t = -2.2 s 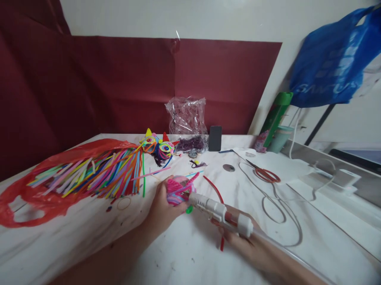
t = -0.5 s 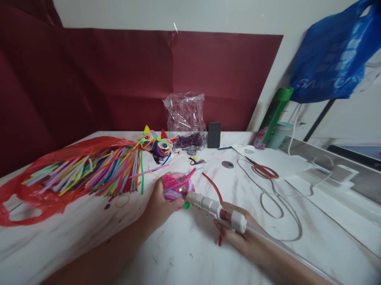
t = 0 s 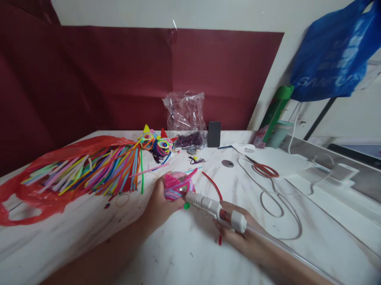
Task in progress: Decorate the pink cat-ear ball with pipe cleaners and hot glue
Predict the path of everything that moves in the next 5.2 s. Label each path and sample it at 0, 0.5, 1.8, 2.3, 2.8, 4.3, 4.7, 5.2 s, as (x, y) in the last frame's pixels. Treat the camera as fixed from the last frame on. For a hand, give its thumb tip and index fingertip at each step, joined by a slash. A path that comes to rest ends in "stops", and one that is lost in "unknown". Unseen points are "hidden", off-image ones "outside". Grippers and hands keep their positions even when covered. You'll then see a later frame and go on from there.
white hot glue gun: (216, 210) (221, 205) (218, 207) (218, 207) (218, 206) (218, 206) (218, 206) (219, 202)
right hand: (218, 224)/(226, 233) (219, 219)/(226, 226) (222, 223)/(228, 228) (221, 222)/(228, 227) (222, 220)/(228, 226) (221, 223)/(229, 227) (222, 221)/(230, 227) (223, 218)/(228, 226)

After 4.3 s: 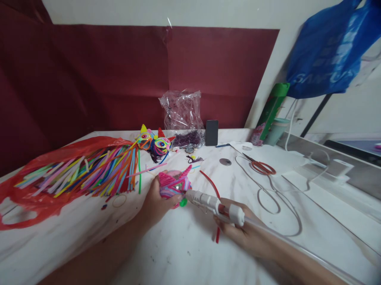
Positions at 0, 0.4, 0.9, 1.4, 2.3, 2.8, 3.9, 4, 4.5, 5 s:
pink cat-ear ball: hidden (174, 186) (174, 186) (174, 186) (174, 187) (175, 187) (175, 186) (175, 186) (174, 186) (166, 181)
white hot glue gun: (214, 205) (215, 204) (216, 201) (215, 203) (216, 200) (217, 198) (217, 200) (217, 201) (222, 198) (222, 162)
right hand: (217, 222)/(225, 226) (219, 220)/(226, 225) (219, 217)/(224, 224) (219, 219)/(226, 226) (220, 214)/(222, 222) (220, 212)/(220, 220) (221, 214)/(220, 223) (220, 216)/(221, 224) (224, 214)/(222, 220) (223, 162)/(219, 166)

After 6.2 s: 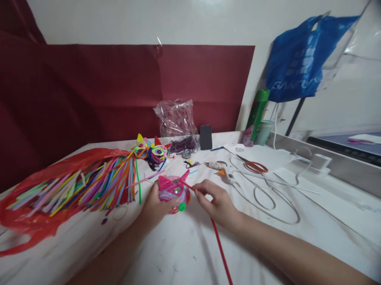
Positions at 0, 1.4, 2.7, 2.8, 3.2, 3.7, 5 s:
red pipe cleaner: (214, 226) (228, 241) (232, 243) (240, 245) (239, 244) (186, 194) (186, 197)
right hand: (199, 190)/(193, 191) (194, 204)/(178, 199) (191, 204)/(185, 205) (191, 204)/(187, 206) (192, 205)/(187, 208) (192, 201)/(190, 208) (192, 199)/(192, 199)

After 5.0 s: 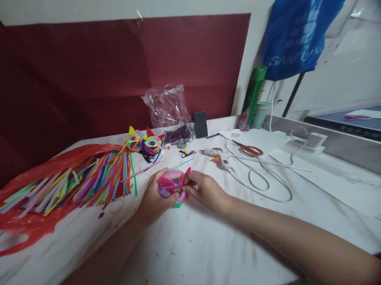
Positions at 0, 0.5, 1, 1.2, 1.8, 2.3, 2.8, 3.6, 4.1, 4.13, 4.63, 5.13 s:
red pipe cleaner: (177, 187) (200, 170) (204, 168) (202, 162) (202, 165) (203, 166) (200, 166) (201, 166) (201, 166) (201, 166) (201, 166) (206, 168)
right hand: (185, 188)/(185, 188) (183, 188)/(179, 186) (183, 194)/(172, 184) (183, 193)/(173, 186) (183, 194)/(172, 184) (183, 192)/(174, 183) (183, 191)/(174, 182) (182, 191)/(173, 184) (183, 192)/(172, 184) (183, 191)/(172, 184) (182, 192)/(173, 186) (185, 185)/(176, 181)

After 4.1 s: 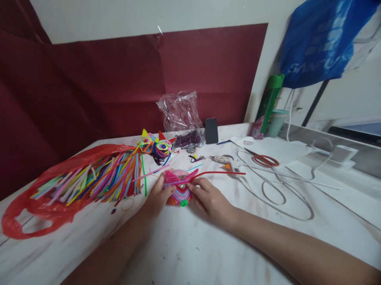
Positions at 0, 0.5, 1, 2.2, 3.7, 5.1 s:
red pipe cleaner: (213, 172) (212, 172) (217, 174) (189, 186) (187, 182) hidden
left hand: (176, 185)/(174, 171) (176, 185)/(174, 171) (179, 186)/(173, 170) (185, 188)/(176, 171) (179, 180)/(179, 173) unknown
right hand: (192, 196)/(183, 188) (192, 196)/(183, 189) (195, 190)/(186, 184) (194, 188)/(198, 195) (193, 194)/(185, 187) (192, 212)/(182, 217)

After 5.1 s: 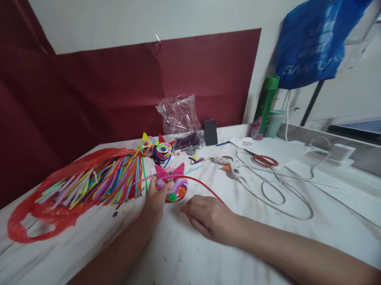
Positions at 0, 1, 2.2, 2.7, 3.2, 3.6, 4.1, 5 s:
red pipe cleaner: hidden (234, 216) (173, 233) (165, 193) (164, 189) (162, 188) (154, 197) (151, 192)
right hand: (191, 213)/(182, 217) (194, 187)/(189, 188) (194, 189)/(191, 193) (194, 193)/(195, 201) (195, 189)/(193, 191) (195, 197)/(185, 191) (194, 195)/(185, 192) (197, 188)/(190, 188)

